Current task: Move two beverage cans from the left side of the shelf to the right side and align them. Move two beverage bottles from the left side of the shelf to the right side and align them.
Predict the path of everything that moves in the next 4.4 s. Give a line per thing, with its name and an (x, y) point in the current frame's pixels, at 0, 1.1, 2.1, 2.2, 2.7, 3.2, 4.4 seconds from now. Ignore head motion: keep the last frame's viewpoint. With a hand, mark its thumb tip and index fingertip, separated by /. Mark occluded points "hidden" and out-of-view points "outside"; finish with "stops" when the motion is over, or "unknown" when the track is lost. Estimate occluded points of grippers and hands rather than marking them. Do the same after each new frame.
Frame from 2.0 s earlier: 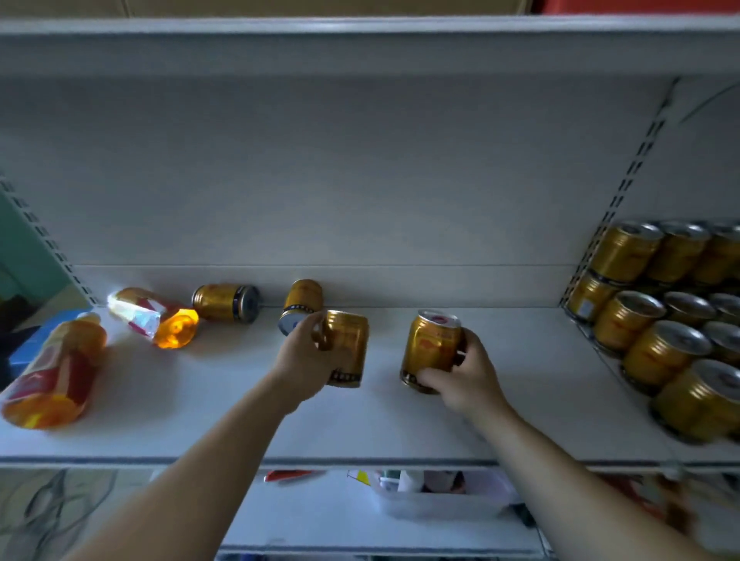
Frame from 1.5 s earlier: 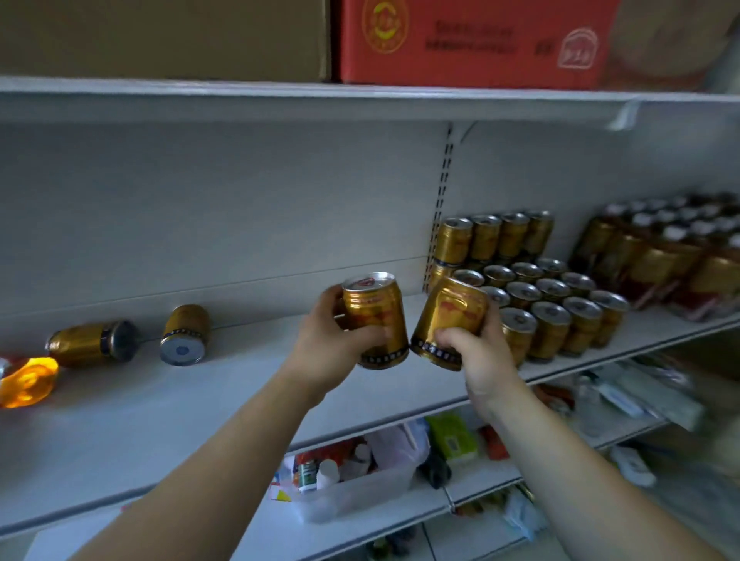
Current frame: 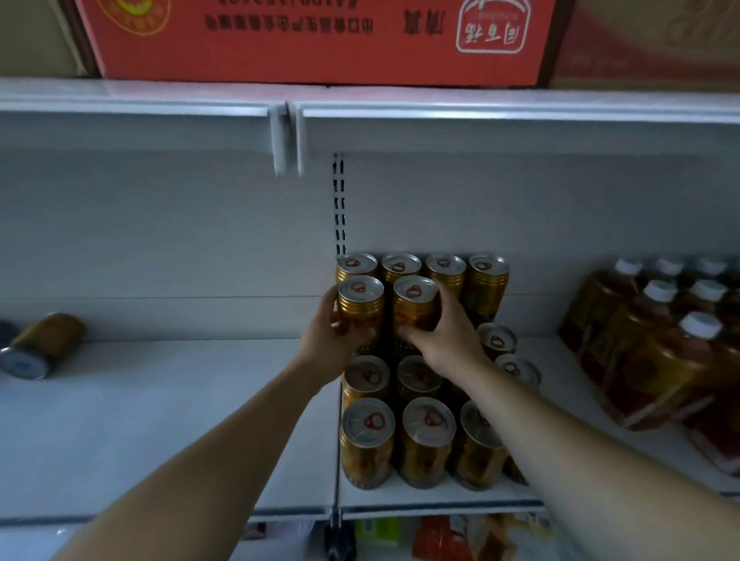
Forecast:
left hand: (371, 335)/(351, 287) outside outside outside outside outside outside
right hand: (396, 325)/(428, 275) (2, 351)/(75, 279) outside outside outside outside unknown

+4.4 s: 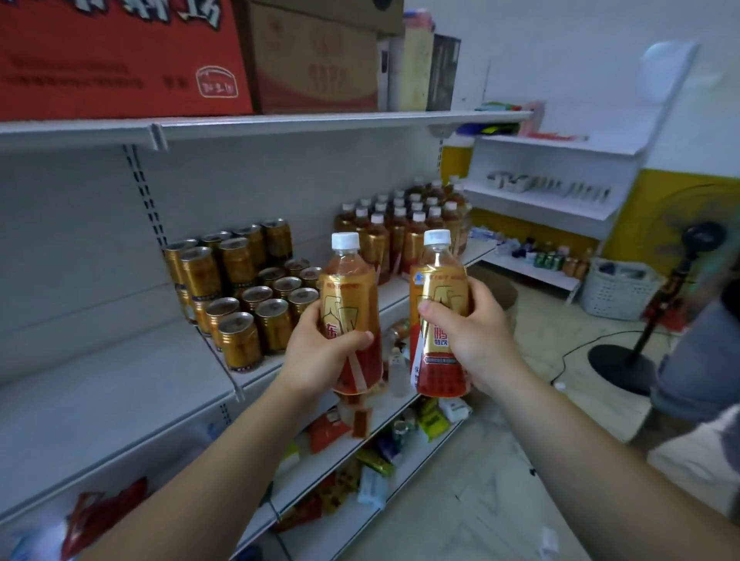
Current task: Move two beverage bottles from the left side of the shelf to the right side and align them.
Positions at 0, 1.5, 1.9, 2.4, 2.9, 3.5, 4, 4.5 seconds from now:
amber drink bottle with white cap: (350, 318) (371, 264) (367, 261) (346, 249) (331, 240) stops
amber drink bottle with white cap: (439, 318) (399, 255) stops
left hand: (369, 332)/(340, 298) (383, 276)/(351, 269) (381, 278)/(349, 264) (358, 267)/(332, 258) (340, 250)/(319, 246) (362, 247)/(356, 252) (372, 243)/(370, 246) (367, 251)/(341, 236)
right hand: (420, 304)/(440, 277) (399, 271)/(411, 237) (397, 265)/(418, 236) (400, 267)/(417, 236) (401, 263)/(423, 230) (404, 260)/(418, 234) (402, 266)/(412, 235) (367, 223)/(359, 206)

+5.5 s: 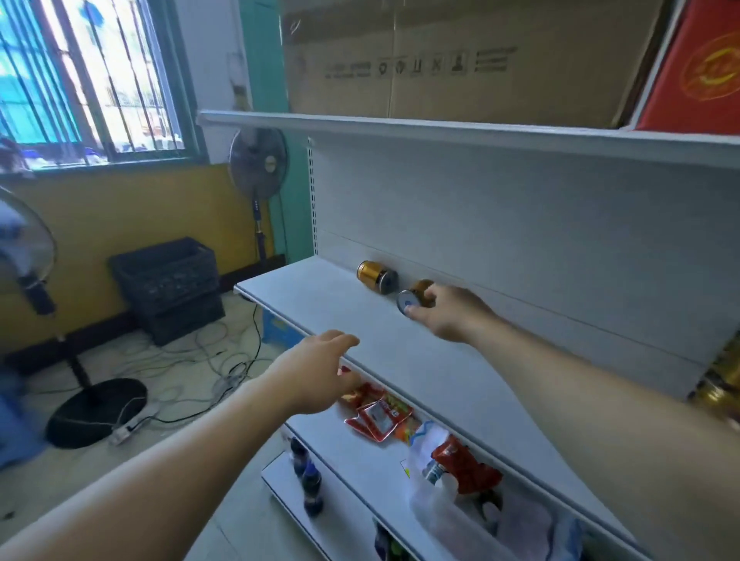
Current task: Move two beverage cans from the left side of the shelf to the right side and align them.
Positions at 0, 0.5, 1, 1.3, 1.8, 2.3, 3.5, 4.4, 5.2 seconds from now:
gold beverage can: (377, 276) (377, 276) (381, 271) (387, 274) (542, 368) outside outside stops
gold beverage can: (415, 297) (416, 297) (413, 305) (418, 299) (642, 427) outside outside hidden outside
left hand: (364, 371)/(360, 333) (357, 298)/(349, 288) (388, 274)/(373, 266) (381, 270)/(391, 259) (550, 385)/(556, 324) outside outside outside/(729, 335) outside
right hand: (404, 308)/(424, 304) (399, 278)/(426, 289) (415, 295)/(403, 298) (416, 276)/(408, 291) (588, 411)/(669, 382) outside outside outside outside

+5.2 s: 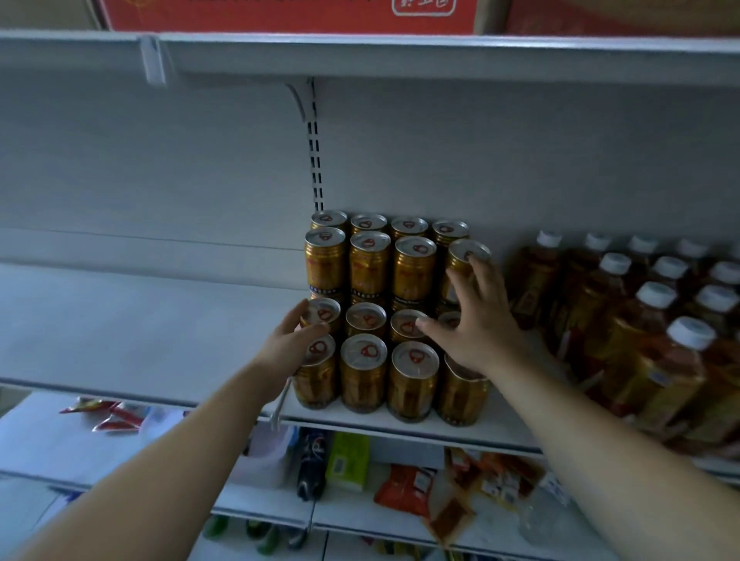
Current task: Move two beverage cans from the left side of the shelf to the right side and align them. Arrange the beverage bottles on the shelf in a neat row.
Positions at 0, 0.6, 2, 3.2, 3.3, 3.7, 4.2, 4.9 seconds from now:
amber drink bottle with white cap: (533, 280) (533, 280) (533, 280) (533, 280) (533, 280) (533, 276) (541, 275) (547, 266)
left hand: (324, 327)/(309, 300) (322, 343)/(304, 303) (605, 372)/(566, 296) unknown
right hand: (418, 318)/(450, 262) (417, 336)/(451, 302) (687, 319)/(710, 282) (692, 287)/(672, 245) (691, 285)/(665, 250) (676, 267)/(676, 228) (677, 263)/(660, 244) outside

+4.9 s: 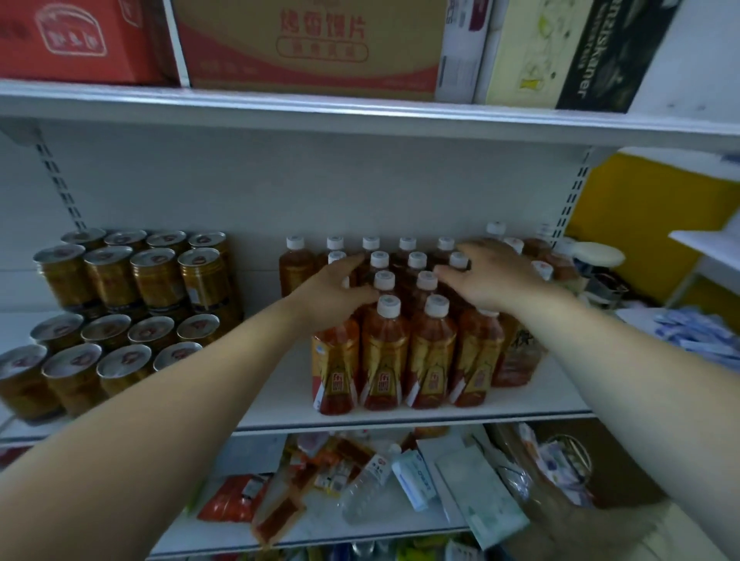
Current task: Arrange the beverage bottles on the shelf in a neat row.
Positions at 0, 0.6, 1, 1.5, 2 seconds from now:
left hand: (376, 288)/(363, 252) (504, 327)/(476, 262) (553, 321)/(513, 256) (551, 316)/(515, 275) (411, 333)/(373, 285)
right hand: (434, 264)/(450, 247) (508, 301)/(522, 258) (558, 253)/(572, 226) (543, 274)/(553, 244) (455, 286)/(456, 255)

